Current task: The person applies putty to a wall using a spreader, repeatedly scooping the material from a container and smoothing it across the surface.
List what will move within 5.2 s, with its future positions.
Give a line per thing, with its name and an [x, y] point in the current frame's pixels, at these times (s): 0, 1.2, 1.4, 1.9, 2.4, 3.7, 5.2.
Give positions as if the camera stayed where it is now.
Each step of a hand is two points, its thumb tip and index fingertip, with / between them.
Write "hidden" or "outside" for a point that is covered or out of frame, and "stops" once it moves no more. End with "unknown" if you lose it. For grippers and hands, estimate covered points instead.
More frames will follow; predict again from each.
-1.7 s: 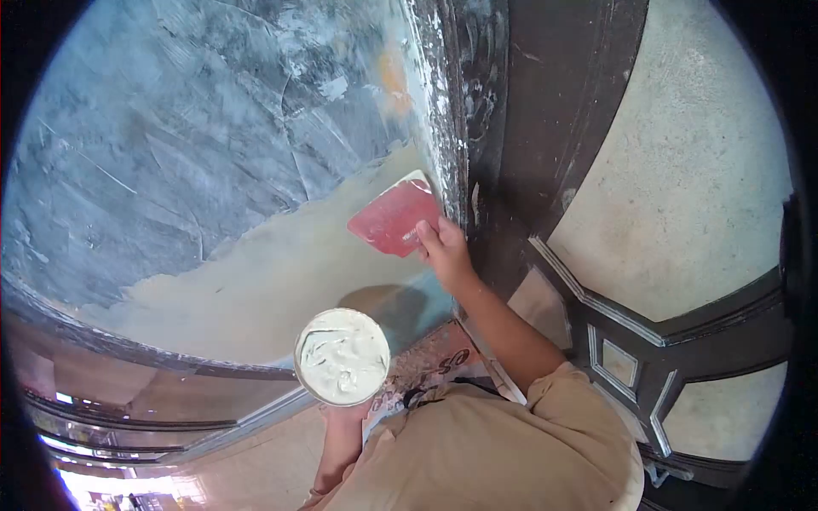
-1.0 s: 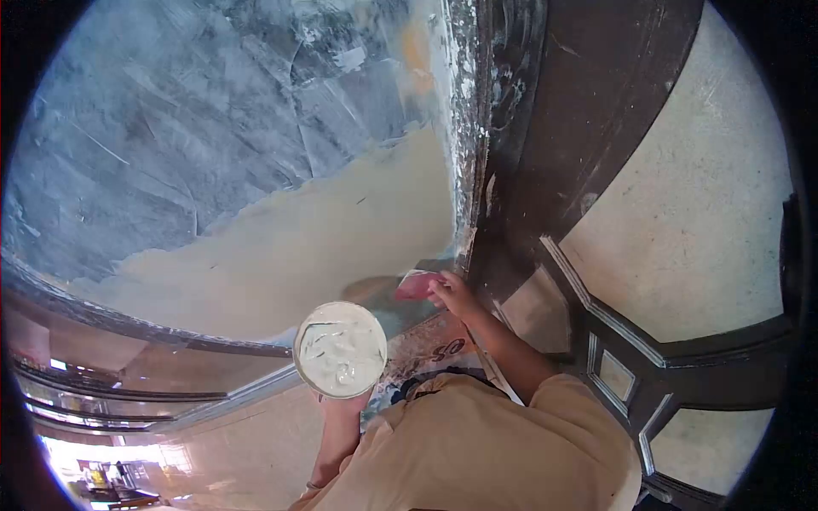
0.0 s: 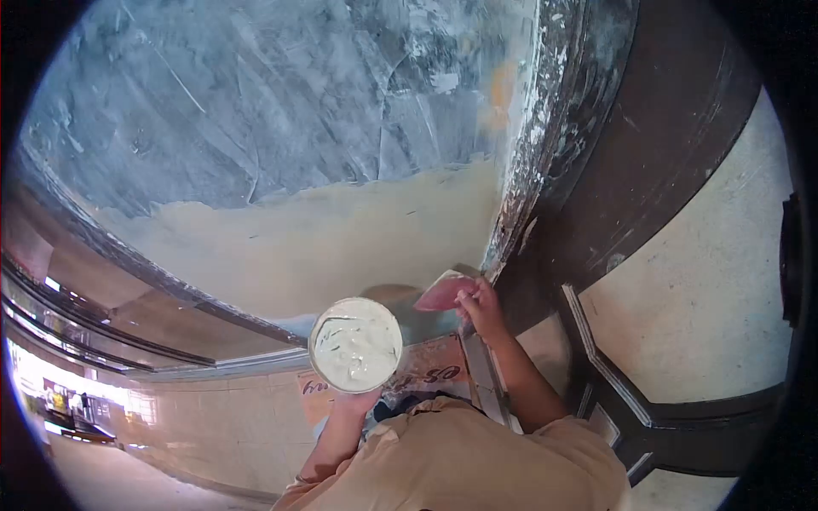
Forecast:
red putty spreader: [444, 293] [333, 309] [330, 314] [294, 317] [278, 293] [193, 232] [160, 224]
round putty container: [355, 345] [319, 340] [311, 338] [301, 337] [266, 345] [249, 341] [241, 340]
left hand: [339, 355]/[360, 330] [256, 345]/[305, 310] [253, 336]/[302, 304] [245, 340]/[290, 307] [214, 350]/[253, 309] [209, 340]/[243, 309] [208, 337]/[234, 310]
right hand: [461, 293]/[463, 290] [354, 335]/[341, 321] [350, 349]/[333, 339] [310, 341]/[298, 334] [305, 304]/[276, 297] [200, 212]/[194, 194] [164, 207]/[148, 182]

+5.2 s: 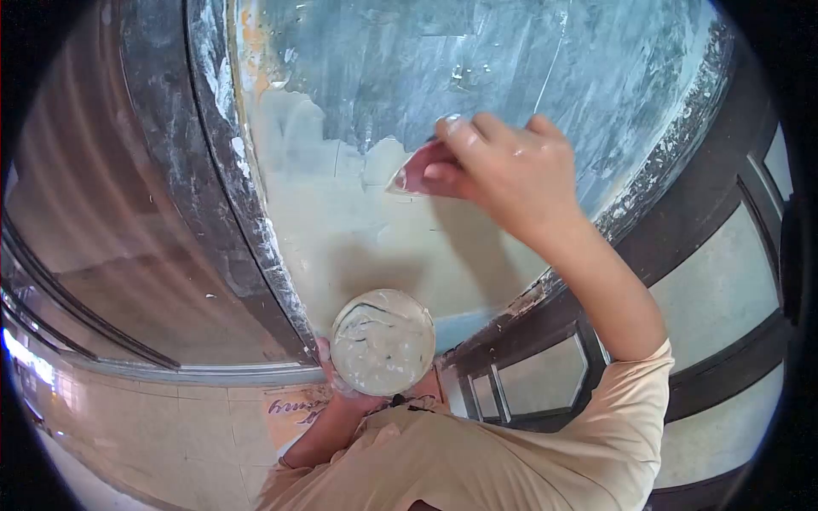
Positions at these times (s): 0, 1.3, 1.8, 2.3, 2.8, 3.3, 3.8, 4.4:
red putty spreader: [419, 171] [498, 169] [485, 201] [529, 166] [501, 206] [530, 185] [566, 182] [512, 208]
round putty container: [382, 342] [399, 346] [401, 344] [407, 345] [405, 348] [407, 347] [405, 347] [414, 347]
left hand: [316, 338]/[374, 306] [330, 338]/[389, 311] [331, 339]/[391, 312] [344, 351]/[396, 311] [337, 341]/[403, 315] [340, 341]/[398, 315] [341, 340]/[399, 313] [348, 341]/[409, 313]
right hand: [449, 157]/[465, 120] [513, 175]/[533, 156] [508, 193]/[526, 172] [535, 176]/[554, 154] [522, 200]/[540, 179] [543, 189]/[559, 170] [566, 187]/[583, 172] [529, 206]/[544, 188]

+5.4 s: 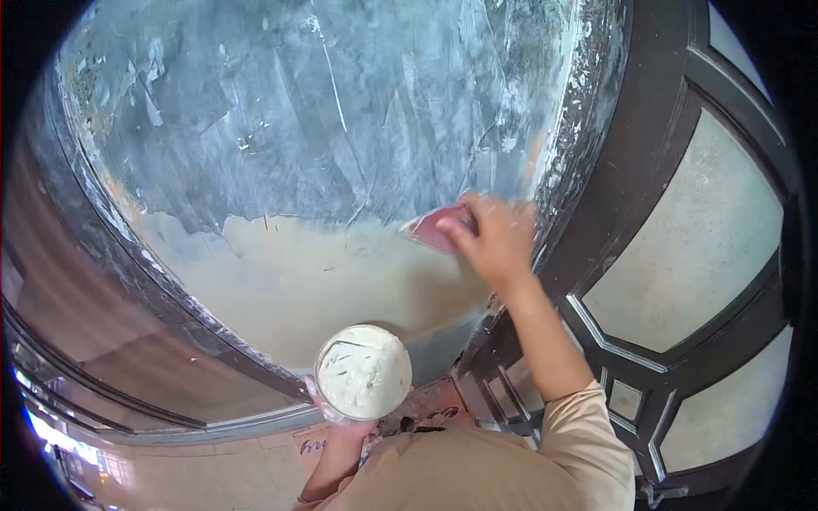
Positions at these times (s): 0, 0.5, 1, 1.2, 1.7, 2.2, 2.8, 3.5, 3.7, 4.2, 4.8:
red putty spreader: [437, 227] [456, 299] [451, 306] [448, 303] [451, 304] [439, 310] [429, 242] [399, 256] [453, 249] [480, 256] [480, 280]
round putty container: [363, 372] [371, 360] [392, 354] [399, 357] [421, 363] [415, 363] [366, 363] [353, 371] [349, 373] [340, 378] [350, 383]
left hand: [302, 378]/[343, 344] [312, 375]/[347, 338] [336, 379]/[365, 334] [346, 384]/[375, 339] [381, 393]/[401, 350] [364, 380]/[395, 345] [311, 377]/[346, 341] unknown
right hand: [459, 217]/[479, 196] [469, 297]/[471, 283] [467, 313]/[471, 298] [463, 326]/[465, 312] [467, 338]/[467, 330] [458, 344]/[465, 326] [446, 235]/[458, 220] [420, 251]/[437, 244] [467, 242]/[480, 241] [493, 257]/[501, 258] [491, 277]/[494, 278]

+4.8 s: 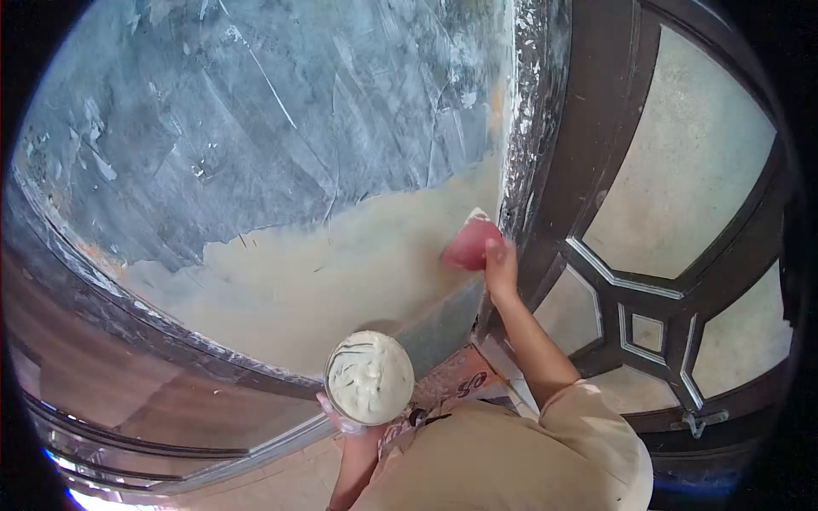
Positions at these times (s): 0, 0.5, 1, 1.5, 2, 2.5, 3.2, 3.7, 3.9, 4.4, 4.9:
red putty spreader: [474, 243] [437, 213] [467, 245] [285, 308] [278, 278] [495, 225] [484, 226] [476, 255] [482, 226] [469, 282] [475, 187]
round putty container: [369, 377] [392, 372] [396, 368] [387, 373] [366, 384] [373, 374] [375, 373] [392, 365] [395, 365] [394, 370] [405, 362]
left hand: [311, 395]/[345, 354] [327, 383]/[365, 343] [335, 384]/[372, 344] [336, 388]/[369, 352] [316, 395]/[347, 359] [319, 383]/[356, 347] [321, 392]/[352, 355] [334, 380]/[368, 343] [337, 381]/[372, 343] [339, 387]/[371, 348] [349, 379]/[382, 341]
right hand: [484, 238]/[488, 237] [452, 212]/[467, 205] [479, 242]/[488, 230] [314, 299]/[308, 280] [304, 272]/[309, 248] [509, 224]/[516, 214] [497, 224]/[505, 222] [492, 248]/[487, 250] [497, 219]/[491, 224] [481, 275]/[477, 282] [492, 192]/[488, 196]

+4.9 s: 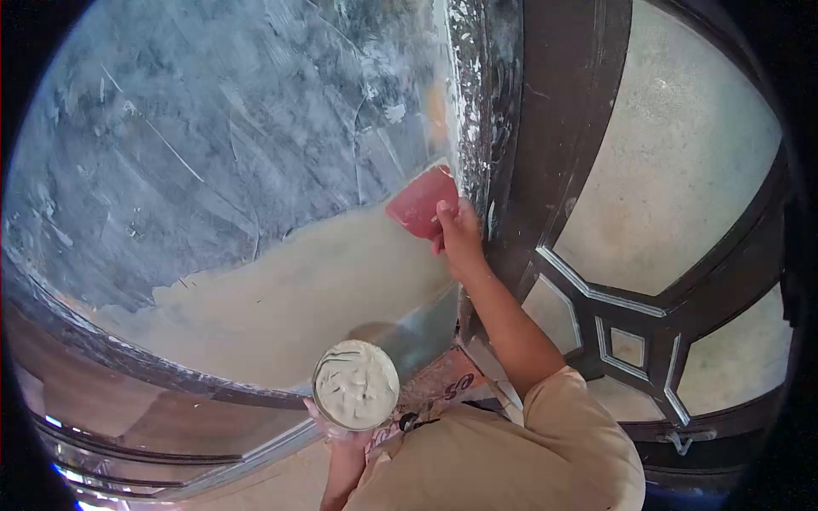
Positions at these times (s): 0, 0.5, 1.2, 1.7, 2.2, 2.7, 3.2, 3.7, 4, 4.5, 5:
red putty spreader: [424, 202] [445, 305] [424, 330] [434, 310] [447, 266] [392, 316] [391, 316] [337, 363] [322, 374] [348, 335] [391, 322]
round putty container: [355, 385] [360, 382] [377, 363] [415, 364] [413, 371] [365, 377] [321, 400] [299, 388] [304, 386] [310, 389] [344, 384]
left hand: [301, 401]/[333, 363] [305, 399]/[335, 361] [317, 383]/[351, 339] [351, 388]/[386, 342] [353, 394]/[384, 349] [309, 403]/[337, 353] [275, 434]/[296, 378] [250, 409]/[275, 364] [255, 404]/[282, 362] [260, 410]/[284, 364] [290, 406]/[319, 362]
right hand: [442, 207]/[440, 211] [454, 303]/[456, 306] [425, 309]/[409, 304] [439, 293]/[426, 289] [468, 257]/[459, 253] [423, 330]/[412, 319] [405, 314]/[407, 301] [363, 388]/[354, 382] [353, 396]/[337, 394] [373, 358]/[364, 352] [415, 319]/[411, 310]

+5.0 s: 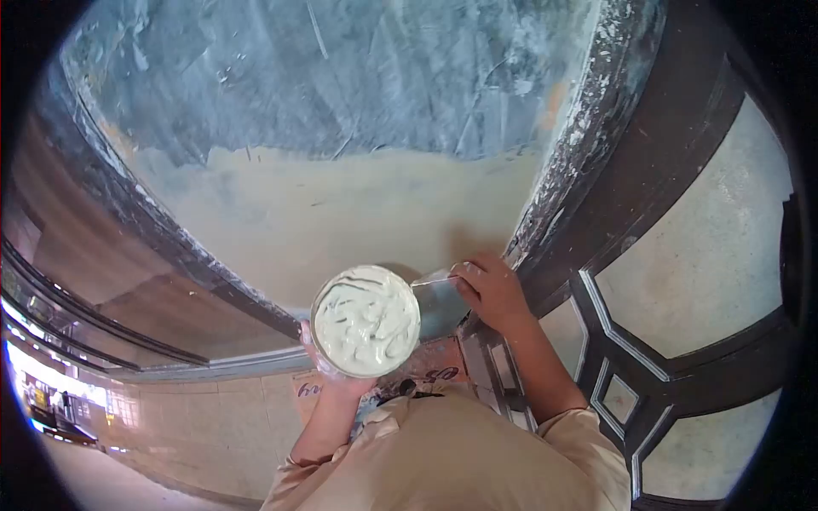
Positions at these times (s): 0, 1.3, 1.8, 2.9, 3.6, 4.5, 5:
red putty spreader: [436, 277] [435, 195] [442, 225] [482, 261] [490, 246] [490, 183] [490, 202]
round putty container: [366, 321] [347, 320] [357, 317] [378, 313] [396, 313] [399, 320] [401, 324]
left hand: [300, 322]/[349, 289] [285, 322]/[329, 289] [296, 311]/[344, 284] [319, 314]/[360, 283] [336, 314]/[377, 284] unknown
right hand: [459, 284]/[460, 273] [455, 213]/[450, 206] [463, 230]/[456, 222] [500, 259]/[494, 256] [508, 249]/[502, 247] [510, 197]/[505, 194] [507, 216]/[503, 207]

